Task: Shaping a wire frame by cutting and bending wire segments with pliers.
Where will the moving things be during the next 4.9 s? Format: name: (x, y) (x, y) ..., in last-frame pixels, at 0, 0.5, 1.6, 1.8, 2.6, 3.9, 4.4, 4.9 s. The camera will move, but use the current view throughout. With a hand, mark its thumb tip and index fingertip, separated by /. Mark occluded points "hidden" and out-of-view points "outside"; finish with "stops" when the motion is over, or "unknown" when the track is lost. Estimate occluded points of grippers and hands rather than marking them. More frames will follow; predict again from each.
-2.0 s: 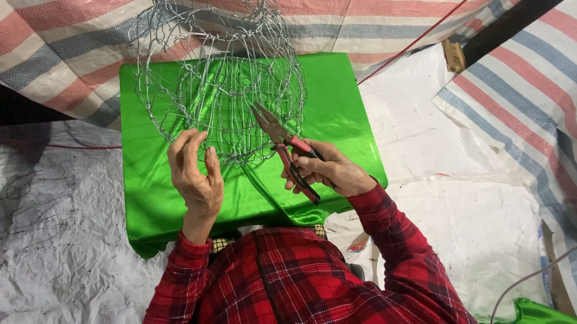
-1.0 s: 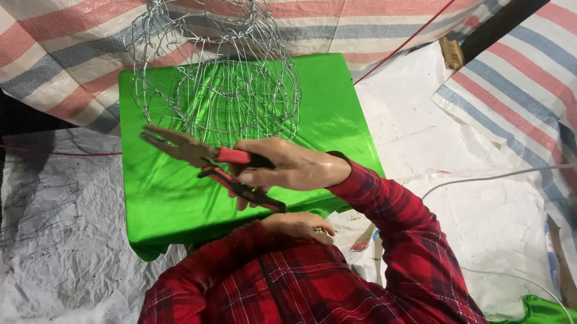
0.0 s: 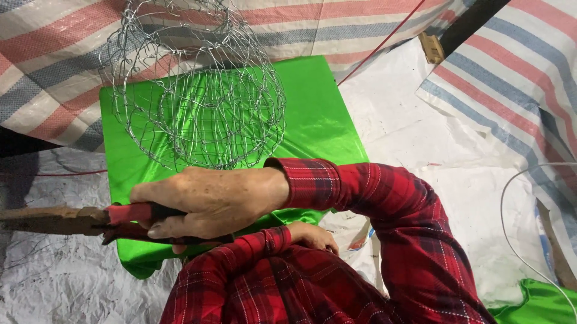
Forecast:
red and black pliers: (108, 221) (106, 228) (138, 155) (138, 141) (188, 155) (237, 153) (232, 144) (238, 150)
left hand: (326, 255)/(335, 258) (330, 257)/(333, 253) (275, 182)/(274, 181) (215, 173)/(216, 173) (173, 170)/(178, 169) (210, 145)/(198, 145) (207, 144)/(205, 134) (207, 143)/(204, 137)
right hand: (156, 232)/(152, 228) (332, 320)/(328, 301) (292, 192)/(286, 183) (186, 151)/(183, 138) (219, 172)/(211, 163) (265, 154)/(253, 160) (259, 149)/(248, 152) (263, 156)/(254, 159)

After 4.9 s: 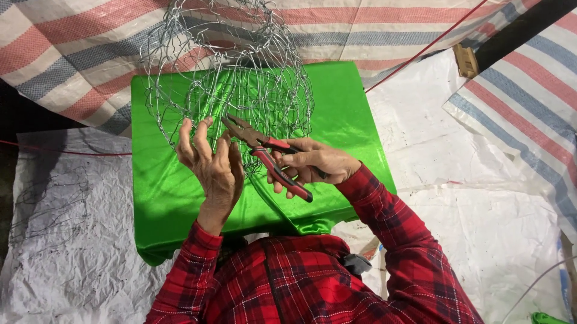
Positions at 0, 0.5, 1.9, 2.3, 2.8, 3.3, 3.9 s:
red and black pliers: (263, 148) (292, 142) (298, 172) (288, 175) (286, 174) (284, 174) (305, 158)
left hand: (233, 138)/(230, 132) (233, 141)/(226, 128) (257, 165)/(248, 158) (257, 165)/(257, 157) (258, 163)/(257, 162) (258, 164)/(257, 162) (248, 155)/(253, 157)
right hand: (287, 156)/(277, 158) (316, 155)/(306, 154) (321, 179)/(312, 183) (313, 181)/(304, 185) (305, 184)/(298, 183) (302, 188)/(295, 187) (321, 171)/(313, 170)

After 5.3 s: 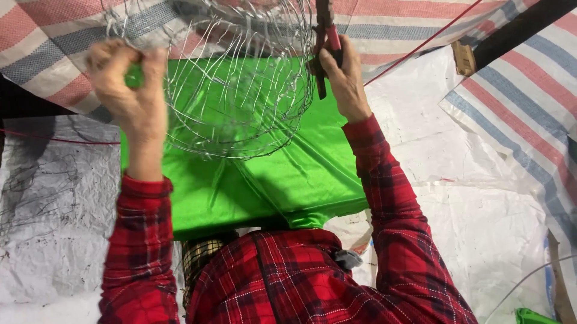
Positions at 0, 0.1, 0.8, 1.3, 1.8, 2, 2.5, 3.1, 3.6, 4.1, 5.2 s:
red and black pliers: (324, 31) (327, 34) (298, 82) (304, 106) (260, 156) (254, 155) (253, 153) (251, 161) (250, 158) (251, 156) (263, 151)
silver wire basket frame: (221, 65) (219, 64) (207, 75) stops
left hand: (164, 50)/(152, 72) (134, 31)/(122, 47) (99, 5)/(125, 33) (149, 127)/(154, 129) (211, 132)/(208, 134) (213, 131)/(211, 138) (219, 133)/(216, 140) (217, 136)/(215, 144) (217, 137)/(217, 144) (217, 138)/(217, 148) (224, 129)/(223, 130)
right hand: (322, 53)/(322, 49) (323, 56)/(325, 49) (296, 101)/(293, 95) (309, 131)/(306, 121) (277, 165)/(269, 166) (273, 164)/(265, 165) (271, 161)/(264, 161) (273, 172)/(265, 171) (273, 167)/(264, 169) (269, 166)/(264, 165) (286, 161)/(276, 162)

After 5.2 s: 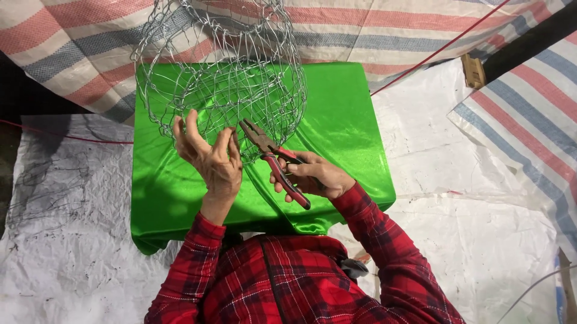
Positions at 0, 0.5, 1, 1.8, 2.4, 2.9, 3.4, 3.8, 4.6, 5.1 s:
red and black pliers: (271, 153) (271, 152) (268, 155) (267, 152) (269, 150) (269, 144) (283, 150) (289, 153) (279, 151) (272, 153)
left hand: (234, 130)/(232, 131) (233, 131)/(229, 136) (234, 131)/(228, 137) (234, 128)/(228, 140) (232, 128)/(229, 137) (236, 130)/(229, 138) (234, 133)/(233, 132) (250, 129)/(245, 128) (245, 126)/(241, 132) (243, 126)/(238, 133)
right hand: (293, 164)/(283, 165) (294, 160)/(284, 163) (287, 165)/(280, 163) (287, 162)/(275, 156) (289, 160)/(276, 159) (287, 155)/(273, 147) (303, 161)/(292, 161) (310, 163)/(300, 164) (299, 162)/(289, 162) (286, 169)/(280, 166)

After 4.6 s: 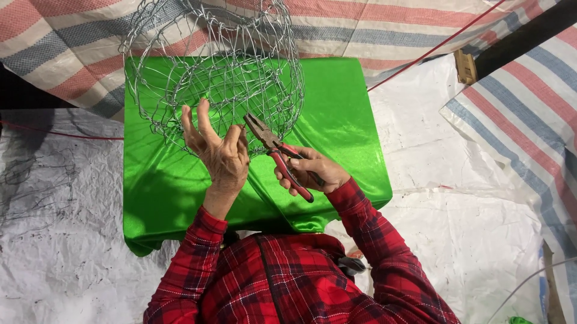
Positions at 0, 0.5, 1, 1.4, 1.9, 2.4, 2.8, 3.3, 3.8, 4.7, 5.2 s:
red and black pliers: (275, 148) (268, 151) (274, 151) (269, 153) (212, 166) (182, 176) (179, 170) (180, 174) (174, 164) stops
left hand: (240, 124)/(237, 130) (238, 123)/(233, 130) (249, 155)/(254, 156) (193, 144)/(197, 139) (223, 178)/(228, 162) (192, 198)/(200, 175) (197, 196)/(200, 166) (195, 193)/(194, 180) (188, 202)/(186, 174) (183, 188)/(183, 179) (180, 188)/(181, 183)
right hand: (295, 160)/(285, 159) (283, 166)/(276, 164) (282, 165)/(280, 169) (276, 169)/(275, 169) (224, 208)/(215, 178) (218, 96)/(224, 61) (221, 99)/(223, 68) (218, 101)/(220, 72) stops

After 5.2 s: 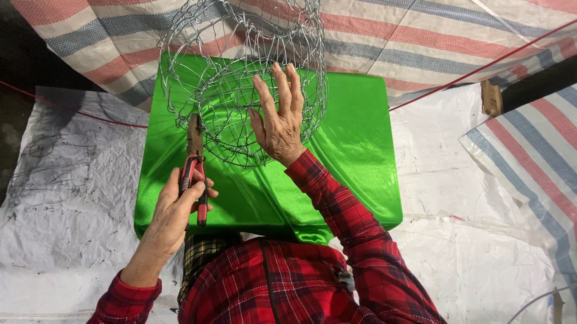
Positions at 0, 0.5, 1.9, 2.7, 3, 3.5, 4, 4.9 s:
red and black pliers: (196, 160) (196, 159) (195, 152) (201, 155) (202, 147) (211, 137) (209, 137) (214, 134)
left hand: (201, 185)/(202, 179) (196, 180)/(200, 180) (194, 173)/(199, 173) (198, 176)/(206, 175) (197, 170)/(205, 168) (205, 157)/(213, 158) (204, 156)/(211, 158) (206, 153)/(215, 154)

